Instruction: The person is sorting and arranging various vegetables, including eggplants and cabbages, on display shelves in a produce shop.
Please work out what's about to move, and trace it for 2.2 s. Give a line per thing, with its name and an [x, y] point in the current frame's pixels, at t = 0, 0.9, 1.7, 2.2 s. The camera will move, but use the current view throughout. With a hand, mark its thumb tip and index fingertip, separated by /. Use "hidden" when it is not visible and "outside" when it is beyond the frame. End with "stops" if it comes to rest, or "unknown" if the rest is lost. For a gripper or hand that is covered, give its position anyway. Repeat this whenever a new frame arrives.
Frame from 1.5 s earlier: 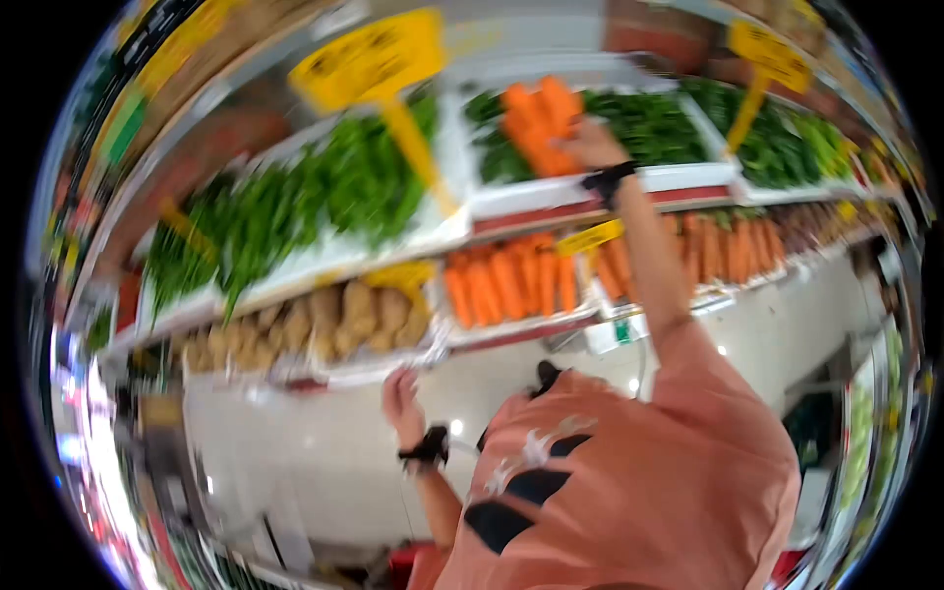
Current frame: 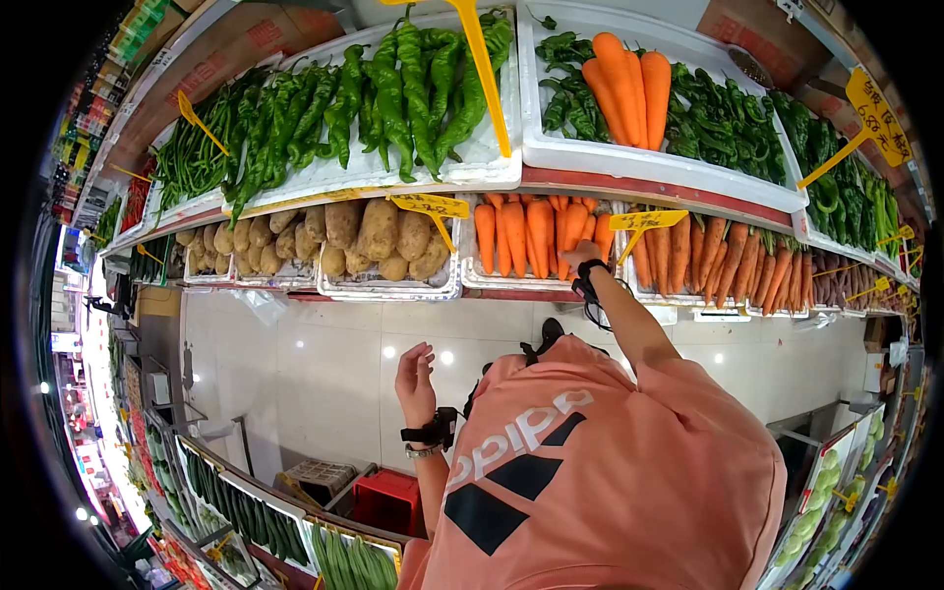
large orange carrot: [618, 83] [618, 70] [613, 62] [554, 277]
left hand: [421, 358]/[424, 347] [444, 347]/[447, 336] [424, 370]/[424, 360] [434, 367]/[436, 355]
right hand: [557, 252]/[572, 262] [612, 95]/[632, 85] [619, 101]/[605, 86] [554, 312]/[552, 300]

